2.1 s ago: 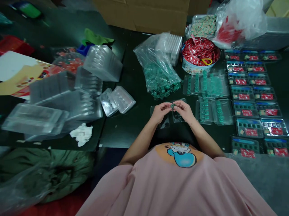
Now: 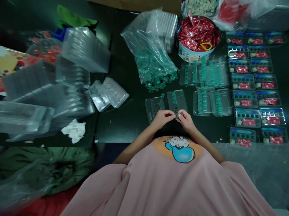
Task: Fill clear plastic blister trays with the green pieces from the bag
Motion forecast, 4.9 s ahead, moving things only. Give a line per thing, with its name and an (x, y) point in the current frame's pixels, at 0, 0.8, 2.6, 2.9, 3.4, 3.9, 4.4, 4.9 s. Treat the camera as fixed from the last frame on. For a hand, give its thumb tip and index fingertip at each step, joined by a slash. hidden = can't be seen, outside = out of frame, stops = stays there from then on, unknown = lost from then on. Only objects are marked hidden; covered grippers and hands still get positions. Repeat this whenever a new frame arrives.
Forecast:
small green plastic piece: (177, 115) (172, 113) (164, 115) (167, 116) (177, 125) (174, 125) (177, 107) (177, 107)
left hand: (176, 117)/(175, 117) (169, 112)/(173, 113) outside (121, 75)/(127, 78) (176, 128)/(177, 123) (174, 126)/(173, 124) (174, 107)/(177, 107) (173, 106)/(177, 106)
right hand: (178, 114)/(178, 115) (173, 115)/(175, 114) (164, 116)/(167, 116) (168, 118)/(171, 117) (178, 124)/(182, 122) (175, 126)/(180, 125) (180, 107)/(179, 108) (180, 106)/(177, 106)

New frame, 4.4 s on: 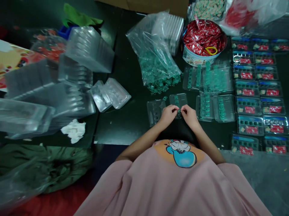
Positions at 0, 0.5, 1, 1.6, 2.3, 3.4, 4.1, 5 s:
clear blister tray: (179, 104) (179, 104) (178, 104) (178, 106) (179, 104) (179, 104) (179, 103) (223, 108)
small green plastic piece: (165, 98) (165, 98) (165, 98) (162, 96) (174, 114) (182, 115) (180, 113) hidden
left hand: (176, 111)/(179, 111) (175, 110)/(179, 110) (177, 112)/(178, 110) (162, 98)/(165, 96) (173, 115)/(175, 115) (181, 115)/(182, 114) (181, 116)/(182, 115) (177, 117)/(180, 112)
right hand: (182, 111)/(181, 112) (182, 109)/(179, 109) (181, 111)/(177, 109) (182, 111)/(177, 109) (176, 116)/(176, 114) (183, 118)/(182, 117) (187, 111)/(184, 108) (230, 110)/(227, 103)

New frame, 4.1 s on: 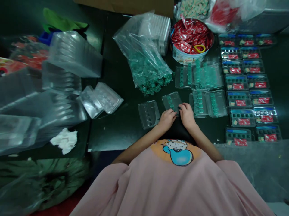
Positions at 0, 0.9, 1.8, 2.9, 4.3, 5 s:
clear blister tray: (173, 103) (215, 104) stops
clear blister tray: (149, 114) (149, 114) (161, 113) (163, 112) stops
small green plastic piece: hidden hidden hidden (154, 100) (160, 100) (160, 100)
left hand: (176, 116)/(177, 114) (171, 117)/(174, 111) (161, 106)/(160, 101) (156, 103)/(156, 100) (162, 102)/(163, 98) (159, 102)/(162, 97)
right hand: (181, 110)/(178, 108) (222, 105)/(219, 99) (169, 105)/(167, 103) (157, 101)/(156, 100) (172, 98)/(171, 98) (170, 99)/(169, 99)

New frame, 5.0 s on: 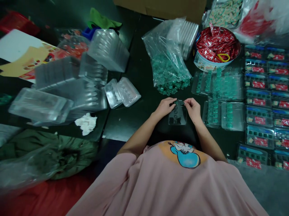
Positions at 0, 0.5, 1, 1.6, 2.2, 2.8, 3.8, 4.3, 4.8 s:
small green plastic piece: hidden (162, 92) (172, 101) (174, 107) (176, 110) (175, 110) (175, 108) stops
left hand: (174, 103)/(177, 99) (164, 94)/(163, 91) (170, 99)/(170, 99) (175, 109)/(171, 105) (174, 111)/(174, 108) (173, 113)/(173, 115) (175, 110)/(173, 105) (175, 108)/(177, 104) (179, 109)/(179, 108)
right hand: (186, 103)/(185, 103) (183, 103)/(182, 103) (175, 103)/(174, 101) (176, 110)/(174, 111) (177, 111)/(180, 110) (177, 112)/(176, 111) (179, 109)/(182, 109) (189, 107)/(191, 107) (186, 107)/(189, 107)

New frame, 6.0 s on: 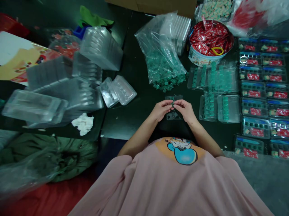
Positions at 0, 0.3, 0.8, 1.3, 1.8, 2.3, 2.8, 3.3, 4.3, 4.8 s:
left hand: (173, 107)/(173, 102) (174, 109)/(174, 105) (171, 107)/(171, 104) (173, 109)/(172, 104) (170, 109)/(174, 105) (171, 109)/(173, 102) (172, 107)/(172, 101) (173, 107)/(174, 105) (175, 109)/(177, 108) (174, 108)/(175, 105)
right hand: (174, 106)/(174, 103) (174, 107)/(174, 104) (178, 103)/(180, 103) (172, 108)/(173, 107) (174, 108)/(174, 108) (176, 107)/(179, 105) (175, 107)/(177, 106) (181, 105)/(183, 104) stops

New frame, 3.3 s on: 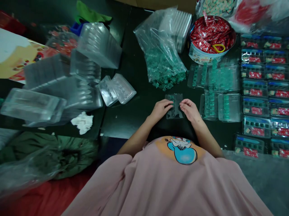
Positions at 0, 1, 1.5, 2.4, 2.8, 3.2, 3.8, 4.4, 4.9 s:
small green plastic piece: hidden hidden hidden (169, 104) (174, 110) (175, 110) (175, 110) (175, 109) hidden
small green plastic piece: hidden hidden hidden hidden hidden hidden hidden (163, 89) (170, 101)
left hand: (172, 106)/(174, 103) (174, 108)/(177, 106) (174, 107)/(175, 104) (168, 105)/(169, 102) (173, 112)/(176, 109) (174, 110)/(176, 109) (175, 113)/(177, 112) (165, 92)/(166, 89) (169, 102)/(169, 99)

